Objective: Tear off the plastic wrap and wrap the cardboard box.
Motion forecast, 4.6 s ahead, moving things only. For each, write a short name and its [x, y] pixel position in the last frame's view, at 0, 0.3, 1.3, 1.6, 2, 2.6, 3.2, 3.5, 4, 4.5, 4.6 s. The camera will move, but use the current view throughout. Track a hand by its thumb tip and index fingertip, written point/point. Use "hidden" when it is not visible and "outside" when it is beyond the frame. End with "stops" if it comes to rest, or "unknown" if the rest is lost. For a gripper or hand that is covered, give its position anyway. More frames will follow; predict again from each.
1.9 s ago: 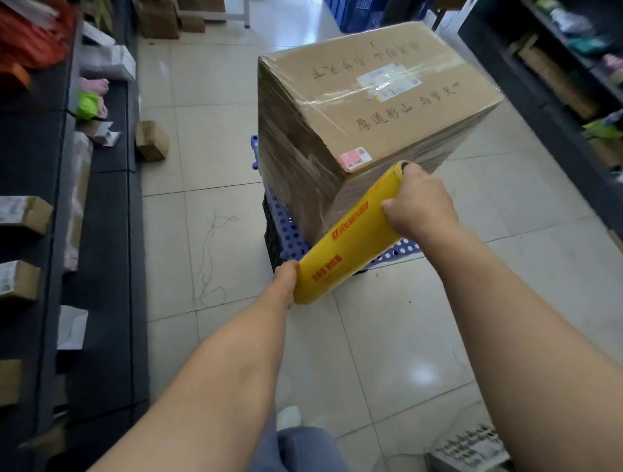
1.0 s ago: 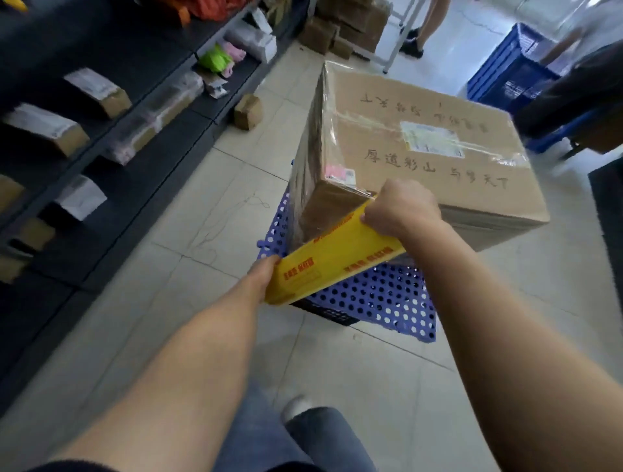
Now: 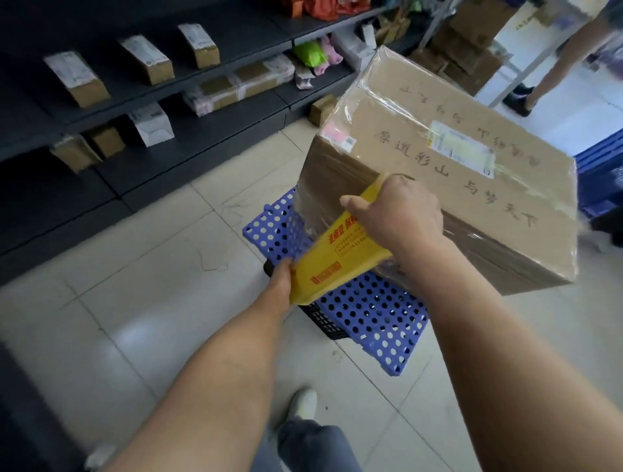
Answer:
yellow roll of plastic wrap: [339, 248] [354, 261] [394, 306] [413, 317] [449, 346] [491, 372] [529, 372] [537, 364] [549, 339] [556, 314] [555, 308]
left hand: [294, 256]/[307, 268] [300, 266]/[306, 275] [333, 310]/[320, 324] [343, 326]/[331, 332] [374, 357]/[361, 364] [405, 391]/[408, 393] [451, 396]/[447, 391] [467, 379]/[454, 380] [484, 364]/[465, 365] [502, 348]/[483, 347] [506, 342]/[483, 348]
right hand: [345, 199]/[378, 211] [380, 214]/[412, 222] [441, 285]/[466, 256] [471, 300]/[499, 271] [518, 333]/[540, 299] [572, 355]/[587, 335] outside/[619, 322] [611, 354]/[614, 322] outside/[620, 295] [620, 295]/[612, 258] [619, 287]/[609, 247]

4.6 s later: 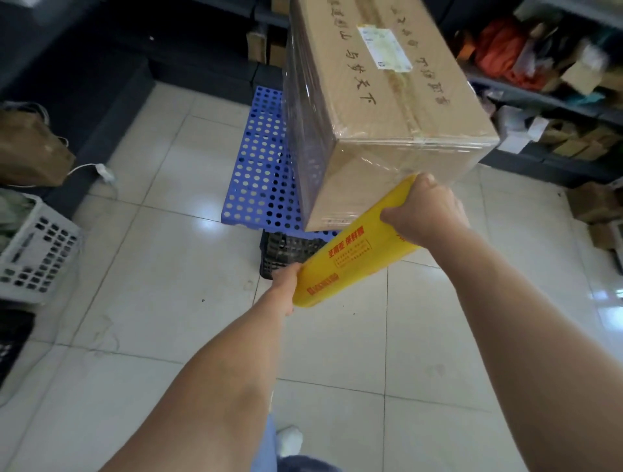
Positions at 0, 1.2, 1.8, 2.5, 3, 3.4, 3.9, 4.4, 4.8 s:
yellow roll of plastic wrap: [354, 248] [409, 262] [443, 265] [479, 253] [492, 215] [497, 188] [481, 166] [486, 163] [486, 150]
left hand: [302, 263]/[291, 269] [349, 292]/[339, 303] [381, 300]/[369, 310] [425, 294]/[412, 304] [448, 269]/[436, 273] [452, 231]/[445, 247] [448, 218]/[453, 210] [460, 207]/[451, 220] [463, 198]/[454, 202]
right hand: [388, 206]/[425, 183] [440, 222]/[461, 210] [492, 221]/[508, 214] [529, 204]/[539, 194] [543, 170]/[543, 159] [534, 146]/[537, 130] [512, 120]/[504, 108] [520, 117]/[503, 105] [519, 106]/[509, 98]

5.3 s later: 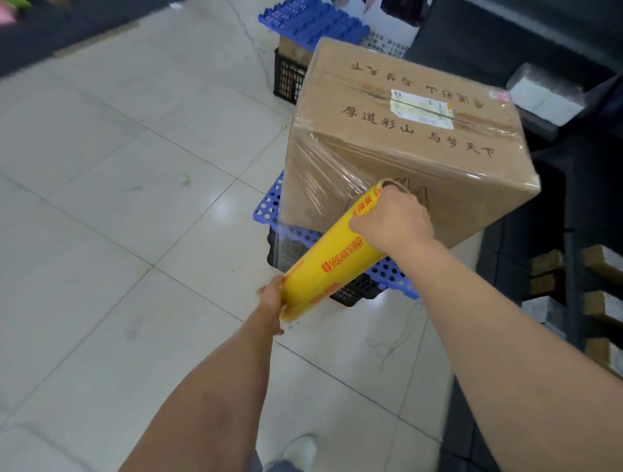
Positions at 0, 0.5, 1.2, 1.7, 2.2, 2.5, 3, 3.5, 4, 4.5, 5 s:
yellow roll of plastic wrap: [336, 257] [366, 277] [424, 297] [466, 308] [503, 293] [507, 275] [514, 249] [521, 240] [524, 234] [505, 227] [518, 226]
left hand: [283, 275]/[274, 289] [311, 283]/[296, 304] [363, 319]/[356, 329] [404, 327]/[387, 339] [437, 311]/[414, 328] [445, 296]/[417, 308] [450, 272]/[429, 287] [452, 265]/[448, 272] [454, 274]/[449, 272] [461, 287]/[441, 301] [480, 274]/[466, 279]
right hand: [353, 214]/[375, 213] [389, 224]/[414, 226] [461, 243]/[476, 234] [505, 259]/[521, 249] [566, 249]/[566, 236] [574, 234]/[577, 216] [579, 208]/[572, 195] [585, 205]/[563, 188] [604, 201]/[586, 183] [579, 209]/[607, 182] [597, 202]/[588, 198]

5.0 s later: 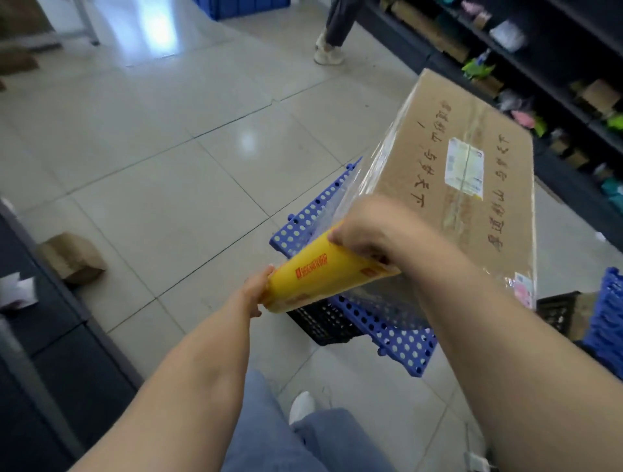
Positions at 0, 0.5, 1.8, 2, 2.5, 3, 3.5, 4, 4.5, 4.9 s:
yellow roll of plastic wrap: [326, 270] [318, 285] [366, 326] [374, 329] [398, 340] [431, 332] [446, 318] [453, 295] [454, 283] [454, 272]
left hand: [278, 264]/[275, 276] [288, 298]/[293, 307] [340, 380]/[316, 388] [349, 391]/[324, 400] [385, 403]/[354, 416] [438, 399]/[406, 418] [468, 377]/[442, 384] [485, 351]/[468, 356] [489, 340]/[483, 337] [493, 323]/[481, 322]
right hand: [340, 232]/[347, 240] [327, 265]/[334, 256] [461, 363]/[483, 322] [489, 377]/[503, 337] [512, 382]/[531, 345] [574, 373]/[583, 331] [589, 354]/[593, 326] [619, 308]/outside [607, 286]/outside [612, 286]/outside

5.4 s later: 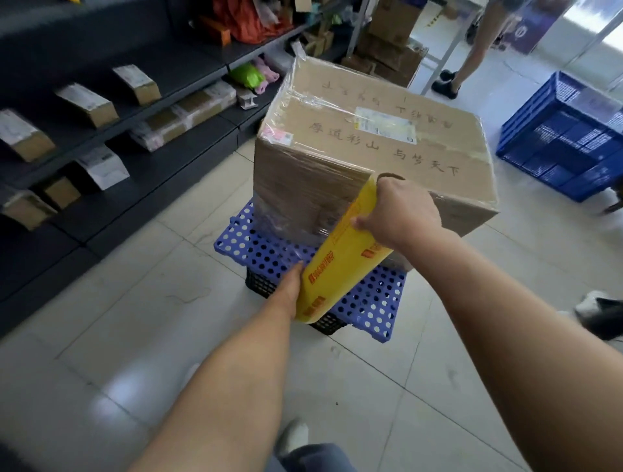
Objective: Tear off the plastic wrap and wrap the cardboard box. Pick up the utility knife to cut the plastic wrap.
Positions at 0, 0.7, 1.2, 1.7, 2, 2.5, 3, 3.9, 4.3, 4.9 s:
yellow roll of plastic wrap: [343, 256] [380, 254] [382, 248] [381, 254] [380, 252] [368, 252] stops
left hand: [303, 260]/[322, 275] [343, 268]/[353, 278] [347, 268]/[348, 270] [348, 265]/[346, 265] [350, 251]/[348, 253] [307, 183]/[308, 183] outside outside outside outside
right hand: [354, 215]/[381, 213] [384, 229]/[419, 230] [414, 219]/[420, 215] [409, 230]/[406, 223] [399, 229]/[406, 211] [364, 154]/[370, 144] outside outside outside outside

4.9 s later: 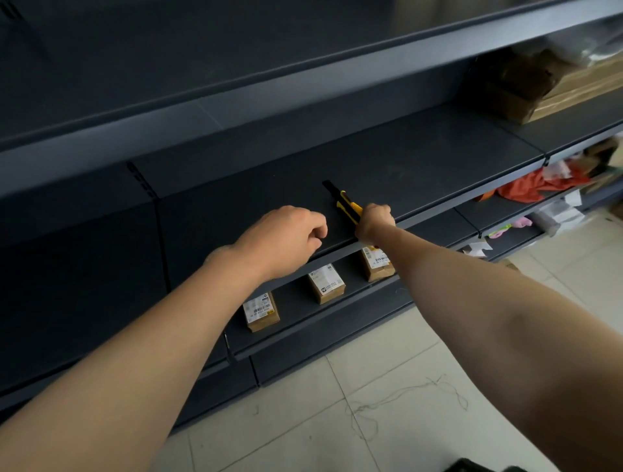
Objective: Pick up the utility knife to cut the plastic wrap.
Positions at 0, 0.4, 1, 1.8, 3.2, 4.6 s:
yellow and black utility knife: [349, 205] [393, 221] outside hidden outside outside
left hand: [320, 234]/[325, 233] [350, 288]/[358, 290] unknown
right hand: [363, 232]/[367, 218] [393, 267]/[403, 257] unknown

